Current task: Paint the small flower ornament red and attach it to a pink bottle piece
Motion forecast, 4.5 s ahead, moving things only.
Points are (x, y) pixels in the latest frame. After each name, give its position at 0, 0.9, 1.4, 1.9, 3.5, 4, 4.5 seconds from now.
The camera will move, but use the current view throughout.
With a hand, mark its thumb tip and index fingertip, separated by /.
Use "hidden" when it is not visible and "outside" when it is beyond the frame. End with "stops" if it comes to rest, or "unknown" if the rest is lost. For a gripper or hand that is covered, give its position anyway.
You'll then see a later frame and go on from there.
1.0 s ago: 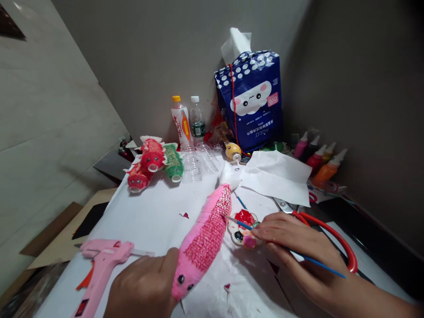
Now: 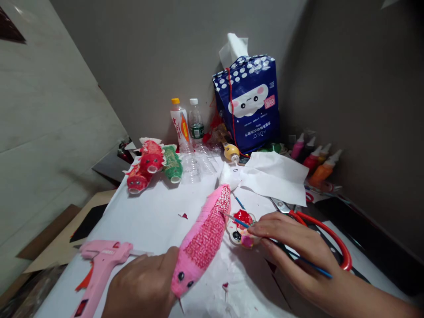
thin blue paintbrush: (278, 246) (270, 244) (265, 242) (271, 240) (318, 238) (277, 238) (274, 243)
right hand: (267, 247)/(251, 237) (262, 246)/(245, 235) (259, 245)/(242, 235) (263, 242)/(247, 233) (289, 231)/(276, 232) (274, 238)/(255, 223) (272, 244)/(253, 238)

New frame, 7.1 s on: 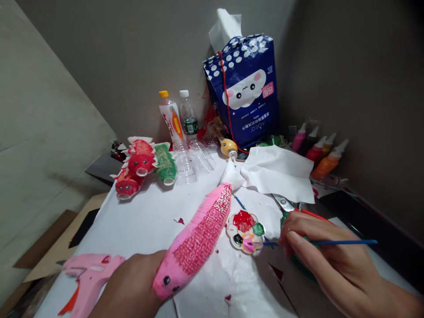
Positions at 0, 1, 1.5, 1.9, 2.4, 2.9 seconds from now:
thin blue paintbrush: (317, 243) (297, 259) (294, 260) (294, 258) (292, 258) (283, 236)
left hand: (185, 272)/(184, 278) (172, 272)/(175, 274) (173, 270)/(178, 276) (177, 277)/(175, 276) (177, 271)/(179, 274) (188, 269)/(195, 268)
right hand: (294, 237)/(297, 263) (288, 254)/(266, 242) (286, 259)/(263, 248) (286, 255)/(263, 242) (286, 254)/(262, 243) (271, 234)/(254, 231)

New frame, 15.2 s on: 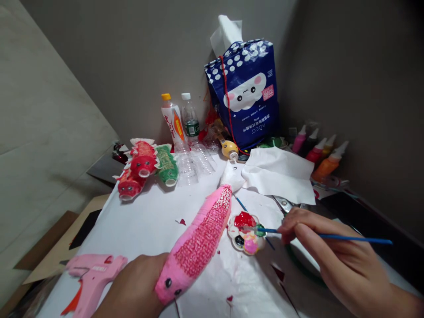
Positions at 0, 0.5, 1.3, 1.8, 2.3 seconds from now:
thin blue paintbrush: (317, 235) (282, 247) (281, 243) (284, 244) (285, 247)
left hand: (192, 271)/(188, 293) (188, 272)/(184, 291) (184, 276)/(182, 295) (183, 277)/(181, 296) unknown
right hand: (291, 228)/(283, 245) (280, 247)/(259, 234) (274, 245)/(254, 232) (277, 246)/(258, 233) (279, 246)/(260, 234)

